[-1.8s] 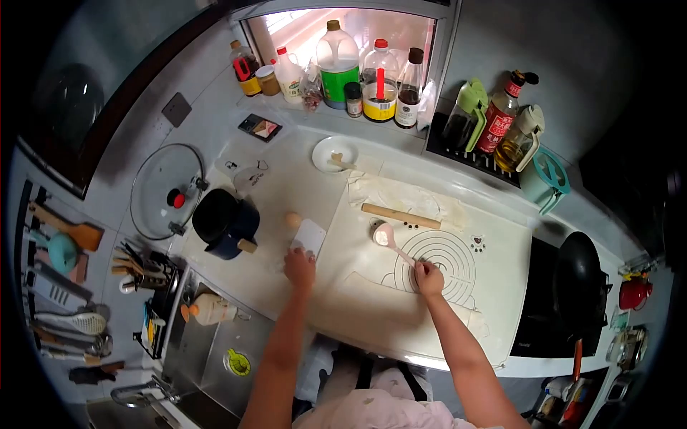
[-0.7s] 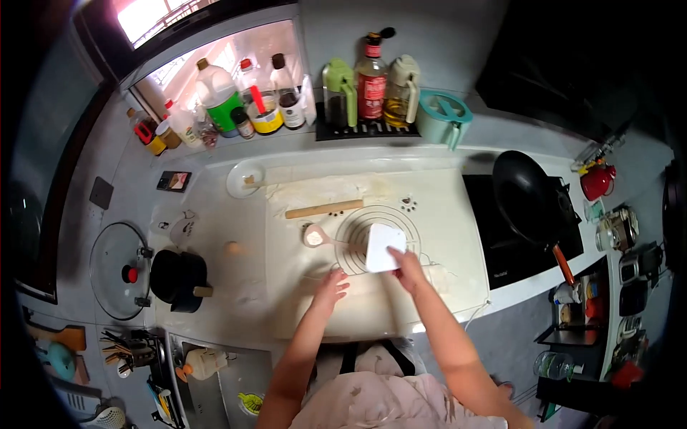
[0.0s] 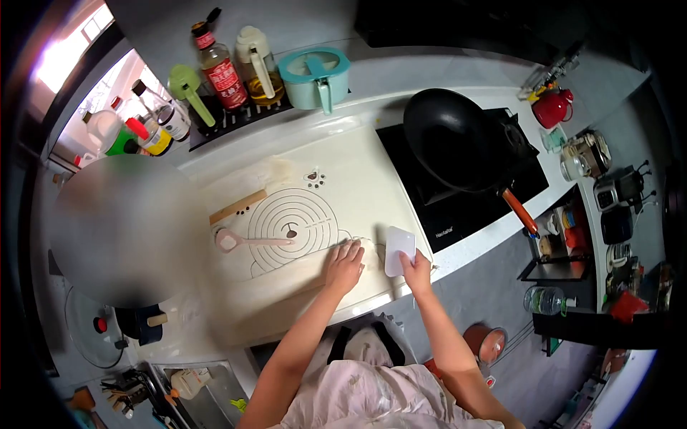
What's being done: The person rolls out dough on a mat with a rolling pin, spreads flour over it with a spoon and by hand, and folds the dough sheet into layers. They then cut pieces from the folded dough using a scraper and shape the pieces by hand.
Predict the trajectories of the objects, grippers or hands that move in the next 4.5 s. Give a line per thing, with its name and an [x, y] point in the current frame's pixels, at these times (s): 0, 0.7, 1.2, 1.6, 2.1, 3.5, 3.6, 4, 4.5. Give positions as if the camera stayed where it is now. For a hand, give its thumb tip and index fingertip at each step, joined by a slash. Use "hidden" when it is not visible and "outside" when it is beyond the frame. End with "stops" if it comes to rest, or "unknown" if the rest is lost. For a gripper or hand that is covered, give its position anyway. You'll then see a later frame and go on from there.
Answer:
white plastic dough scraper: [399, 250] [327, 281] [240, 331] [235, 335] [221, 324] [283, 324] [312, 309] [409, 266] [376, 249]
left hand: [361, 266]/[362, 250] [293, 289]/[290, 282] [203, 333]/[195, 326] [227, 334]/[221, 333] [220, 331]/[219, 328] [232, 318]/[227, 311] [252, 306]/[248, 299] [357, 267]/[360, 259] [361, 264]/[364, 255]
right hand: [401, 255]/[403, 251] [330, 279]/[326, 274] [246, 331]/[241, 318] [238, 337]/[236, 323] [230, 329]/[223, 316] [286, 327]/[280, 313] [315, 312]/[314, 298] [411, 268]/[414, 259] [380, 260]/[385, 243]

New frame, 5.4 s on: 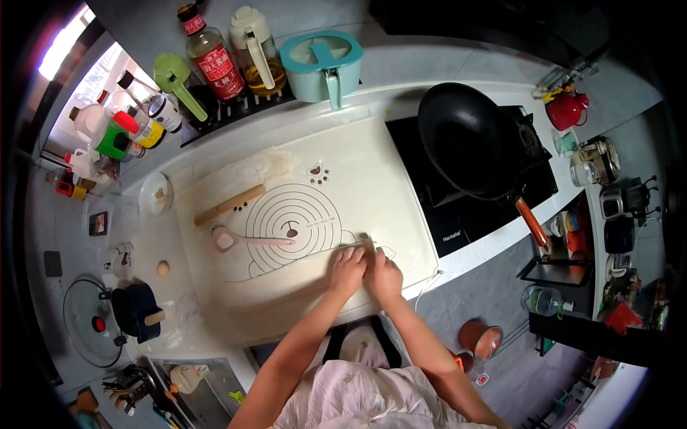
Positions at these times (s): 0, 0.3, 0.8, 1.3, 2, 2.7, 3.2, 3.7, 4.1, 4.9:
white plastic dough scraper: [370, 248] [376, 255] [389, 252] [371, 250] [371, 268] [373, 278] [387, 254] [365, 263] [364, 269] [394, 249]
left hand: [362, 267]/[365, 260] [362, 270]/[365, 263] [357, 270]/[362, 262] [355, 268]/[357, 259] [350, 265]/[353, 254] [359, 266]/[356, 259] [350, 263]/[350, 257] [350, 268]/[352, 264] [351, 268]/[354, 264] [343, 274]/[345, 270]
right hand: [372, 267]/[379, 248] [377, 277]/[382, 260] [392, 262]/[399, 246] [372, 262]/[377, 245] [373, 284]/[378, 267] [375, 297]/[379, 283] [387, 267]/[395, 255] [365, 276]/[374, 262] [363, 285]/[370, 272] [394, 263]/[402, 251]

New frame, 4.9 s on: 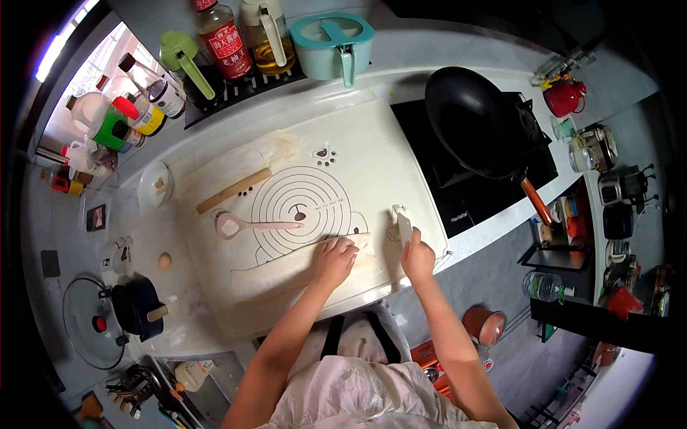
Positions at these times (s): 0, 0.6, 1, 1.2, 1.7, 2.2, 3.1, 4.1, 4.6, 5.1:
white plastic dough scraper: [405, 230] [420, 246] [430, 248] [439, 247] [440, 232] [432, 216] stops
cut dough strip: [395, 218] [393, 222] [393, 222] [397, 216] [386, 196] [386, 204] [398, 219] [365, 198] [366, 204] [370, 208]
left hand: [354, 256]/[356, 252] [364, 245]/[359, 238] [374, 225]/[372, 223] [398, 229]/[392, 225] [384, 200]/[383, 199] [381, 197]/[385, 195] [396, 222]/[393, 218] [366, 202]/[359, 186] [371, 208]/[371, 204] [345, 195]/[350, 194]
right hand: [406, 244]/[413, 231] [420, 252]/[431, 244] [430, 254]/[441, 246] [438, 252]/[448, 245] [437, 235]/[444, 227] [426, 219]/[440, 198] [403, 222]/[400, 222] [380, 206]/[377, 192] [377, 208]/[376, 193] [387, 209]/[391, 197]

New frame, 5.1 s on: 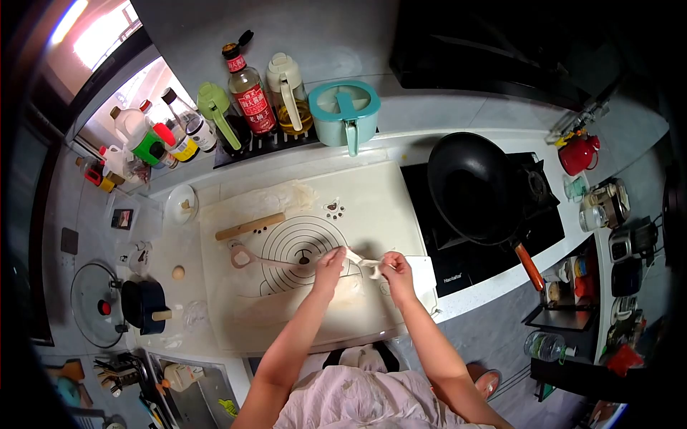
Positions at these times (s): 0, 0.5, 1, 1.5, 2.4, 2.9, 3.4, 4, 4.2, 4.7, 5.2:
cut dough strip: [399, 288] [399, 288] [399, 288] [399, 288] [399, 288] [399, 288] [398, 282] [388, 286] [392, 285] [382, 288] [382, 282]
cut dough strip: [364, 263] [364, 226] [378, 231] [370, 255] [363, 234] [374, 226] stops
left hand: [342, 249]/[348, 248] [319, 211]/[327, 215] [356, 235]/[355, 228] [368, 256]/[366, 254] [318, 227]/[327, 227] [358, 257]/[356, 256] [395, 286]/[395, 283] [384, 284]/[384, 278] [379, 280]/[380, 275] [375, 284]/[377, 280] [361, 279]/[364, 279]
right hand: [379, 266]/[384, 255] [405, 237]/[407, 228] [399, 279]/[398, 273] [376, 249]/[376, 247] [402, 231]/[405, 225] [413, 270]/[413, 266] [400, 290]/[401, 281] [389, 285]/[394, 274] [394, 281]/[399, 270] [388, 285]/[391, 274] [397, 280]/[400, 272]

